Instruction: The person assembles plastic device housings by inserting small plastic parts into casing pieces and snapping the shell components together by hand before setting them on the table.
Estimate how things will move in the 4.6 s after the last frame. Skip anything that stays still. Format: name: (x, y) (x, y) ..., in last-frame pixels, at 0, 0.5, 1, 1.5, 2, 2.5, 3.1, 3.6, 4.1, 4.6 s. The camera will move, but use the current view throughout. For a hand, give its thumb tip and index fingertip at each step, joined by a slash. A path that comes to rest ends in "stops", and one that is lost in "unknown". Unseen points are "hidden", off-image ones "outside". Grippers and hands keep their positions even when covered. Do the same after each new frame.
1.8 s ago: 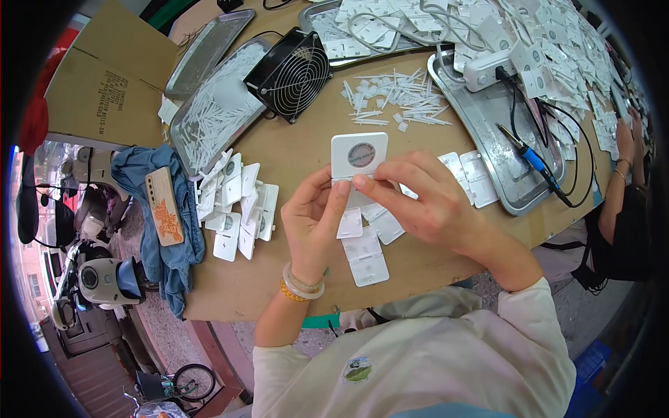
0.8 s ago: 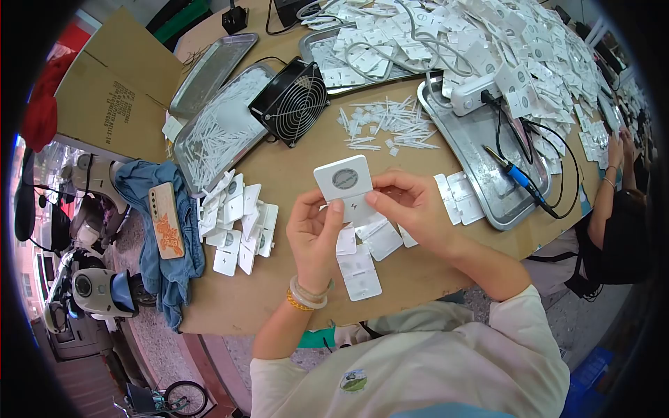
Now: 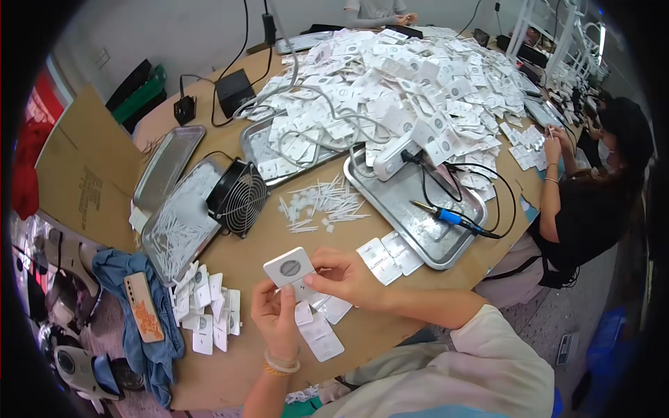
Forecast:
white hinged plastic casing: (294, 277) (283, 266) (264, 270) (265, 275) (268, 272) (265, 276) (277, 274) (281, 278) (266, 275) (315, 296)
small white plastic clip: hidden hidden hidden (328, 224) (304, 259) (292, 270) (298, 273) (300, 274) hidden hidden
left hand: (284, 289)/(278, 279) (316, 291)/(282, 257) (272, 278)/(271, 256) (270, 278)/(279, 264) (290, 279)/(284, 263) (291, 280)/(283, 267) (296, 284)/(287, 272) (299, 289)/(288, 277) (281, 278)/(274, 264) (200, 297)/(196, 285)
right hand: (309, 276)/(300, 270) (302, 286)/(292, 269) (342, 227)/(340, 218) (333, 228)/(330, 222) (311, 265)/(308, 251) (304, 272)/(302, 268) (306, 272)/(308, 269) (304, 272)/(304, 262) (299, 276)/(292, 267) (332, 266)/(319, 263)

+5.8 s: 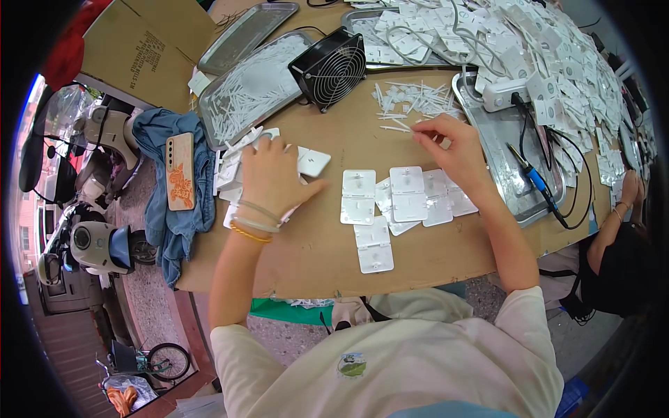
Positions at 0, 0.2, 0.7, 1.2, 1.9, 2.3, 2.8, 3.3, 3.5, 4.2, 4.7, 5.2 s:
white hinged plastic casing: (303, 160) (322, 138) (381, 155) (400, 188) (395, 154) (387, 155) (393, 156) (390, 158) (398, 161) (391, 172) (391, 176) (392, 149)
thin white plastic pin: (421, 122) (410, 124) (416, 126) (395, 148) (394, 157) hidden hidden hidden hidden hidden hidden hidden
left hand: (318, 179)/(293, 149) (320, 147)/(311, 137) (378, 169)/(384, 144) (373, 157)/(401, 160) (379, 168)/(385, 143) (376, 163)/(382, 144) (372, 157)/(379, 143) (369, 159)/(373, 142) (385, 168)/(389, 151) (385, 177)/(386, 166) (389, 178)/(387, 167) (375, 157)/(376, 153)
right hand: (420, 138)/(418, 128) (422, 138)/(419, 125) (427, 146)/(427, 133) (418, 153)/(419, 144) (419, 173)/(411, 160) (411, 165)/(414, 139) (405, 165)/(396, 155) (400, 170)/(393, 154) (416, 153)/(416, 130) (407, 176)/(407, 166) (406, 178)/(404, 166) (413, 158)/(400, 139)

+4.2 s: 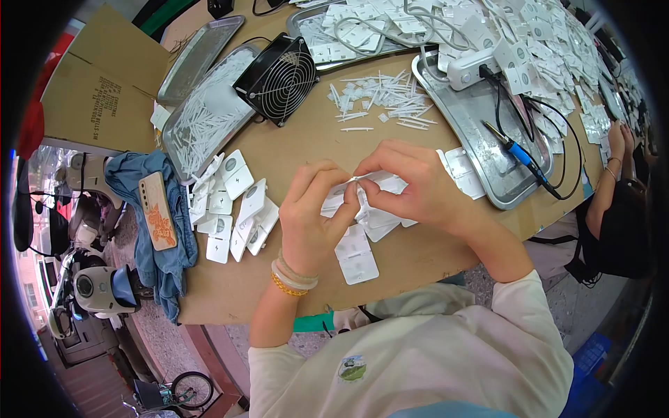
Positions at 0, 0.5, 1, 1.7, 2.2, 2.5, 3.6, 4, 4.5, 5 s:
white hinged plastic casing: (353, 182) (355, 187) (349, 158) (290, 159) (321, 159) (332, 166) (370, 214) (369, 220) stops
white hinged plastic casing: (252, 205) (252, 205) (252, 205) (252, 205) (252, 205) (252, 205) (252, 204) (286, 137) (332, 163) (334, 165)
small white plastic clip: hidden hidden hidden (397, 111) (364, 113) (338, 143) hidden hidden hidden hidden
thin white plastic pin: (356, 129) (356, 129) (356, 129) (356, 129) (356, 129) (356, 129) (356, 129) (353, 130) (345, 146) (327, 169)
left hand: (347, 189)/(344, 179) (351, 189)/(346, 180) (330, 172)/(332, 166) (287, 171)/(296, 144) (322, 167)/(331, 150) (337, 173)/(343, 154) (259, 207)/(249, 192) (247, 148)/(269, 124) (321, 172)/(300, 139) (325, 181)/(316, 159)
right hand: (369, 185)/(367, 174) (369, 187)/(362, 176) (371, 166)/(353, 147) (413, 113)/(404, 104) (374, 118)/(373, 112) (345, 148)/(351, 140) (376, 192)/(369, 175) (362, 128)/(363, 120) (366, 152)/(358, 138) (359, 187)/(344, 169)

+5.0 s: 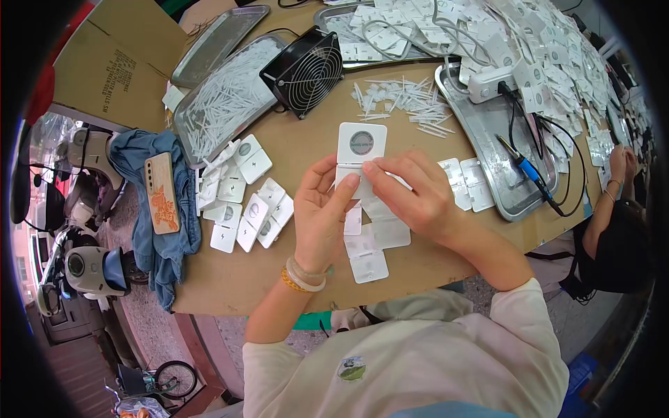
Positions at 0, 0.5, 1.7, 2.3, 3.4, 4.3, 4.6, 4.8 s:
white hinged plastic casing: (360, 162) (359, 170) (351, 167) (308, 165) (326, 161) (329, 165) (327, 169) (325, 177)
small white plastic clip: hidden hidden hidden (389, 99) (358, 168) (343, 166) (341, 164) hidden
left hand: (352, 176)/(343, 154) (349, 185)/(340, 163) (329, 174)/(333, 156) (291, 164)/(311, 143) (310, 167)/(317, 155) (328, 175)/(331, 160) (326, 182)/(326, 164) (328, 187)/(322, 166)
right hand: (384, 186)/(373, 166) (380, 197)/(369, 177) (371, 173)/(357, 160) (394, 100)/(391, 95) (367, 172)/(357, 161) (356, 174)/(356, 168) (353, 172)/(356, 153) (343, 179)/(352, 140)

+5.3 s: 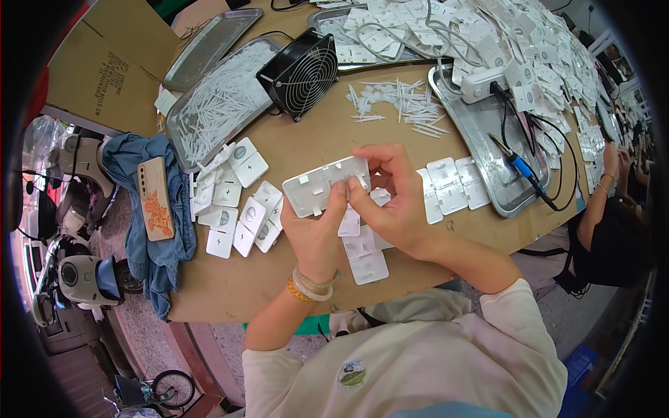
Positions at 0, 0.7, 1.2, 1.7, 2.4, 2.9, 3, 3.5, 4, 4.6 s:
white hinged plastic casing: (390, 178) (390, 178) (390, 178) (392, 197) (392, 164) stops
white hinged plastic casing: (383, 229) (383, 229) (395, 218) (308, 155) (310, 169) stops
white hinged plastic casing: (326, 186) (441, 197) (360, 136) (350, 160) stops
white hinged plastic casing: (349, 222) (349, 222) (349, 222) (349, 222) (333, 239) (325, 248) (310, 256) (312, 257) (336, 279) (332, 271)
white hinged plastic casing: (366, 256) (366, 256) (366, 256) (366, 256) (366, 256) (366, 256) (366, 256) (339, 283) (365, 264) (362, 262)
white hinged plastic casing: (373, 210) (373, 210) (373, 210) (373, 210) (373, 210) (390, 228) (391, 238) (383, 260) (400, 242) (395, 257)
white hinged plastic casing: (422, 203) (422, 203) (422, 203) (422, 203) (422, 203) (422, 203) (422, 203) (422, 203) (422, 203) (421, 242)
left hand: (340, 185)/(325, 173) (273, 239)/(242, 204) (391, 251)/(390, 187) (315, 181)/(298, 129) (375, 209)/(373, 171) (341, 269)/(322, 229) (330, 276)/(304, 238) (318, 264)/(308, 241) (351, 283)/(347, 254) (385, 291)/(397, 261)
right hand: (348, 186)/(356, 151) (440, 187)/(429, 173) (356, 120)/(353, 110) (395, 175)/(395, 167) (389, 146)/(387, 135) (405, 256)/(396, 233) (403, 267)/(396, 245) (348, 322)/(344, 312) (399, 283)/(399, 274) (435, 261)/(433, 249)

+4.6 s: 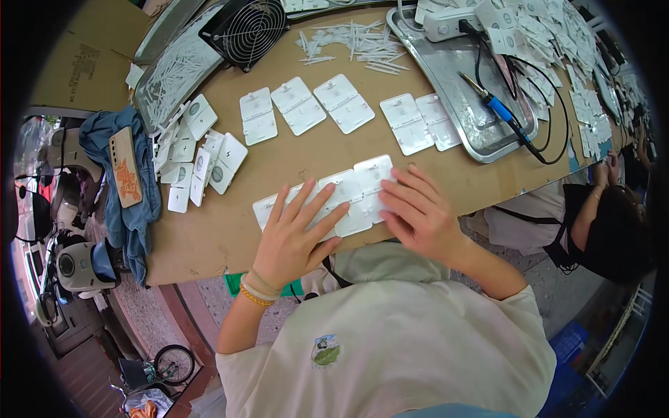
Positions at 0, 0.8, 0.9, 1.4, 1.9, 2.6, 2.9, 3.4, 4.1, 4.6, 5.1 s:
white hinged plastic casing: (344, 103) (344, 103) (344, 103) (425, 114) (425, 123) (411, 113) stops
white hinged plastic casing: (258, 116) (258, 116) (257, 114) (320, 116) (332, 130) (332, 130) (332, 130) (332, 130) (332, 130) (332, 130) hidden
white hinged plastic casing: (298, 106) (298, 106) (299, 105) (369, 119) (385, 128) stops
white hinged plastic casing: (439, 121) (444, 177) (439, 183) stops
white hinged plastic casing: (227, 163) (227, 163) (227, 163) (227, 163) (227, 163) (280, 145) (300, 134) (304, 100) (289, 101) (273, 109) (271, 106)
thin white plastic pin: hidden hidden hidden hidden (303, 64) (315, 60) (326, 65) (296, 85) (254, 104) hidden hidden
left hand: (337, 240)/(346, 206) (346, 205)/(357, 159) (320, 155)/(313, 108) (398, 179)/(384, 125) (321, 171)/(303, 134) (269, 158)/(248, 130) (323, 168)/(308, 118) (291, 122)/(283, 120) (280, 124)/(276, 95) (256, 121)/(260, 109) (260, 118)/(260, 109)
right hand: (392, 207)/(387, 191) (433, 193)/(433, 171) (391, 148)/(377, 128) (433, 145)/(421, 128) (429, 138)/(425, 135) (339, 60)/(342, 56) (345, 64)/(346, 62) (324, 92)/(322, 86) (313, 128)/(287, 102) (289, 111)/(280, 98) (283, 111)/(278, 98)

